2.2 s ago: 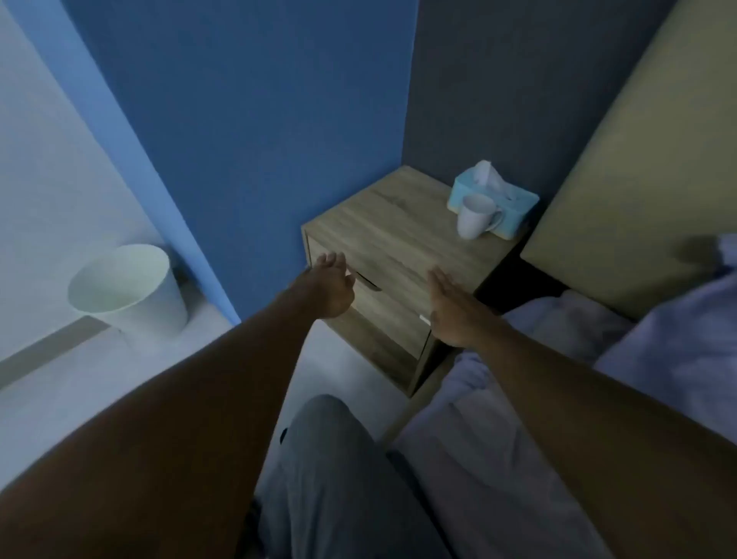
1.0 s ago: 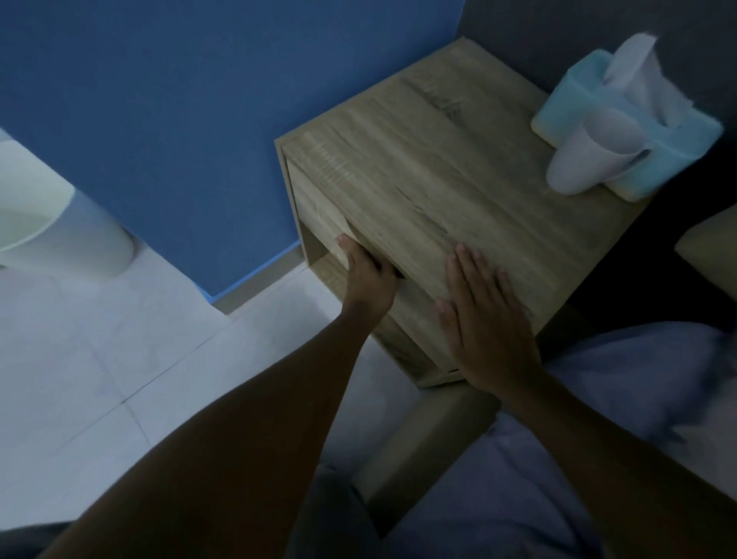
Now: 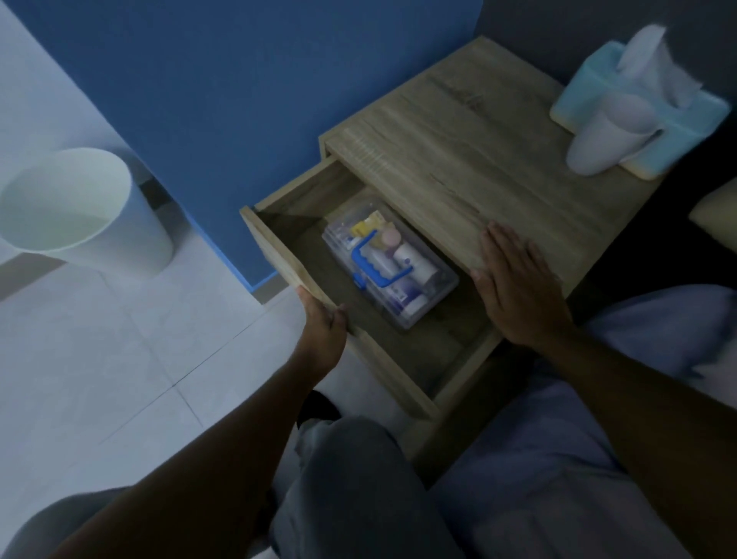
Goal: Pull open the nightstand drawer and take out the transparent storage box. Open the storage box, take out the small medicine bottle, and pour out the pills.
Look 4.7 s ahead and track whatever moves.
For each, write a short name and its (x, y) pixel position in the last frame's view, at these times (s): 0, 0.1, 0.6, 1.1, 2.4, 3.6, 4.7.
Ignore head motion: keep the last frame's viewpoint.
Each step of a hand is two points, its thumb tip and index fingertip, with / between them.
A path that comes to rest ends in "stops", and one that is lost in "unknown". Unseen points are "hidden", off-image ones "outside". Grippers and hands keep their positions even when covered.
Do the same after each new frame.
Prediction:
wooden nightstand drawer: (351, 305) (347, 310) (373, 301) stops
transparent storage box with blue handle: (388, 264) (388, 264) (388, 264) (388, 264) (369, 154) (394, 100) (392, 99)
left hand: (347, 303)/(307, 275) (341, 308)/(302, 280) (341, 303)/(266, 264) (349, 253)/(334, 215) (320, 91)/(288, 105) (375, 104)/(364, 123) (381, 147)/(361, 126)
right hand: (480, 270)/(489, 236) (480, 269)/(488, 233) (451, 295)/(464, 256) (394, 296)/(433, 263) (448, 152)/(458, 141) (399, 141)/(441, 83) (409, 169)/(447, 81)

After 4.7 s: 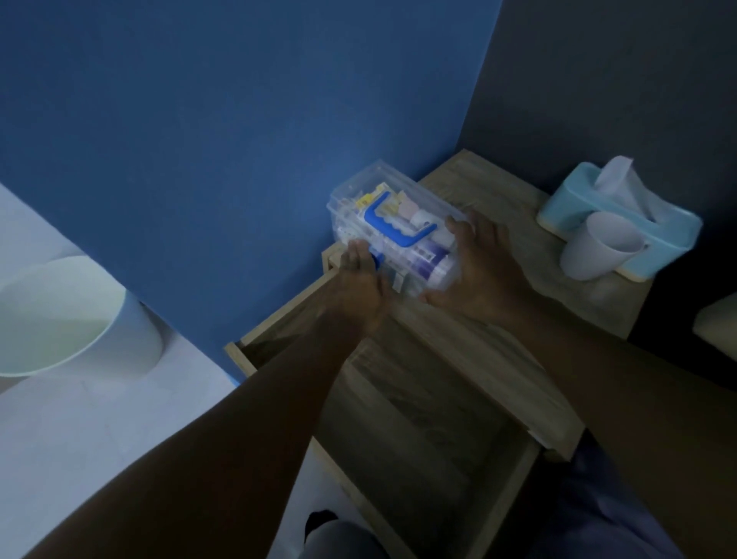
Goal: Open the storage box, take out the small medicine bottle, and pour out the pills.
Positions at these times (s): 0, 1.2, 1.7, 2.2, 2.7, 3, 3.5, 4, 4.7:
small clear medicine bottle: hidden (408, 216) (409, 211) (409, 205) (492, 223) (523, 263) (566, 359) (530, 339) (526, 335)
pink bottle cap: (387, 361) (387, 361) (409, 208) (411, 198) (489, 211) (526, 242) (561, 334) (541, 325) (577, 327)
left hand: (389, 273)/(367, 249) (368, 283)/(370, 217) (372, 283)/(371, 216) (374, 282)/(370, 219) (465, 249)/(447, 203) (537, 283)/(513, 237) (565, 356)/(549, 322) (540, 343)/(514, 305) (525, 348)/(522, 320)
right hand: (419, 297)/(449, 215) (496, 209)/(532, 182) (405, 213)/(429, 210) (409, 208)/(421, 205) (482, 224)/(485, 211) (519, 252)/(518, 243) (577, 358)/(535, 300) (535, 344)/(511, 268) (579, 344)/(550, 326)

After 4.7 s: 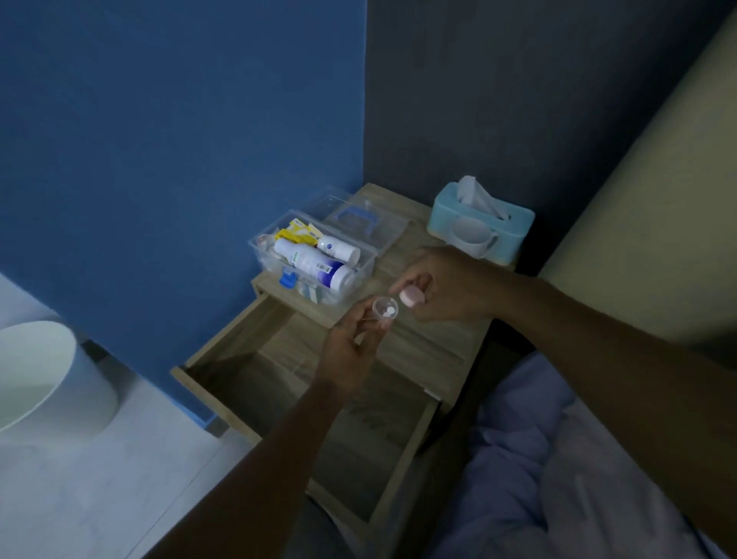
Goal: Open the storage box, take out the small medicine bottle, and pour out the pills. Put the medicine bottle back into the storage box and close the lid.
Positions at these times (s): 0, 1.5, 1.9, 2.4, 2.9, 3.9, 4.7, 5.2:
small clear medicine bottle: (385, 309) (411, 308) stops
pink bottle cap: (412, 296) (441, 323) (443, 320) (440, 326) stops
white mug: (469, 240) (469, 240) (469, 240) (469, 240) (462, 242) (440, 271) (432, 274) (432, 274)
left hand: (385, 319)/(384, 300) (413, 314)/(403, 291) (404, 336)/(388, 306) (399, 340)/(379, 332) (398, 347)/(380, 326) (401, 345)/(382, 319) (326, 316)/(330, 273) (285, 299)/(284, 255)
right hand: (410, 306)/(393, 299) (435, 330)/(434, 312) (437, 322)/(443, 317) (445, 299)/(456, 290) (449, 257)/(478, 219) (426, 283)/(455, 241) (408, 253)/(412, 226) (369, 232)/(361, 236)

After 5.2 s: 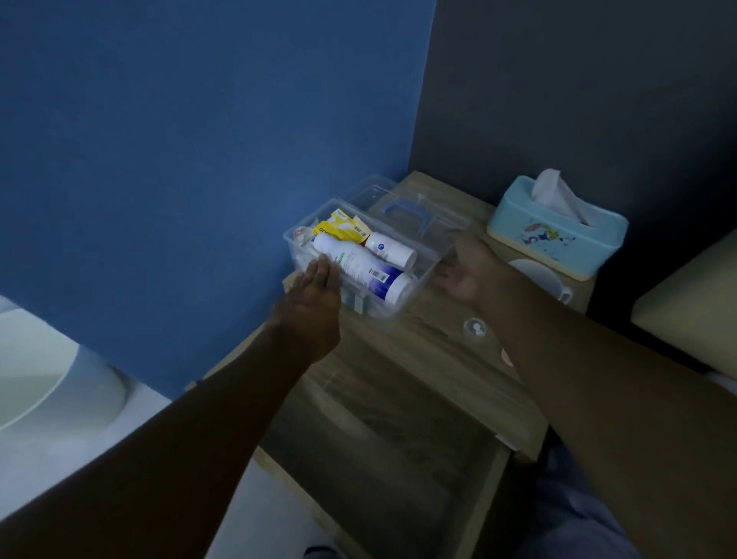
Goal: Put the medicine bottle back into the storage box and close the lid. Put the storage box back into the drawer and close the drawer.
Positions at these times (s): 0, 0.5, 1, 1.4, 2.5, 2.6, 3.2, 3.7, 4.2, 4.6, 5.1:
transparent storage box with blue handle: (360, 259) (359, 260) (353, 253) (355, 253) (354, 251) (355, 252) (360, 259) (350, 281) (340, 398) (352, 420) (356, 424)
left hand: (328, 310)/(329, 255) (320, 317)/(330, 256) (321, 322)/(310, 296) (327, 293)/(323, 287) (339, 323)/(321, 278) (339, 317)/(324, 277) (312, 214)/(293, 221) (309, 251)/(284, 248) (308, 358)/(270, 361) (329, 402)/(297, 380) (330, 392)/(298, 375)
right hand: (435, 232)/(423, 237) (409, 202)/(415, 217) (373, 279)/(382, 244) (370, 282)/(360, 249) (370, 282)/(360, 249) (371, 283)/(360, 251) (402, 254)/(430, 250) (400, 287)/(410, 285) (388, 424)/(405, 398) (396, 441)/(425, 413) (395, 447)/(421, 422)

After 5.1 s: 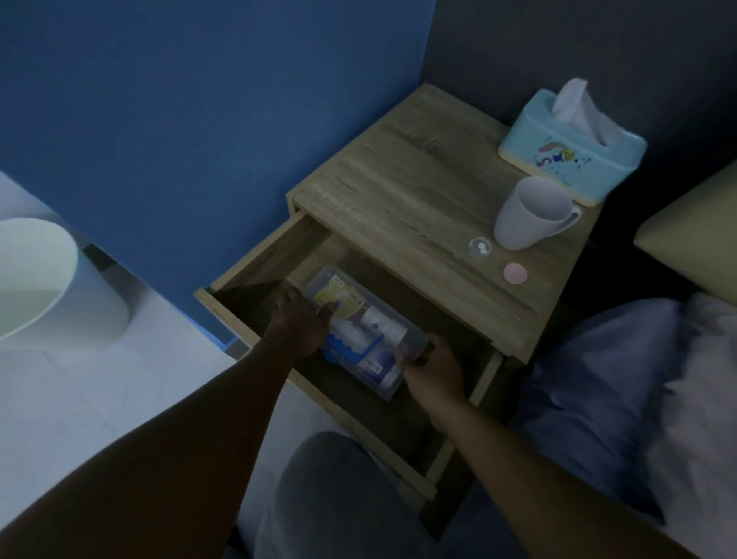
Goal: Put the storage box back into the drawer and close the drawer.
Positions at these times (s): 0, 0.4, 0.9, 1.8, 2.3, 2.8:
wooden nightstand drawer: (340, 369) (340, 369) (329, 369) (379, 301) (387, 295) (403, 320)
left hand: (336, 302)/(303, 287) (300, 316)/(284, 262) (291, 359)/(265, 330) (371, 269)/(332, 255) (372, 279)/(356, 256) (378, 253)/(367, 216)
right hand: (397, 351)/(421, 332) (404, 352)/(400, 316) (465, 338)/(453, 289) (457, 337)/(454, 291) (474, 328)/(452, 290) (483, 299)/(450, 264)

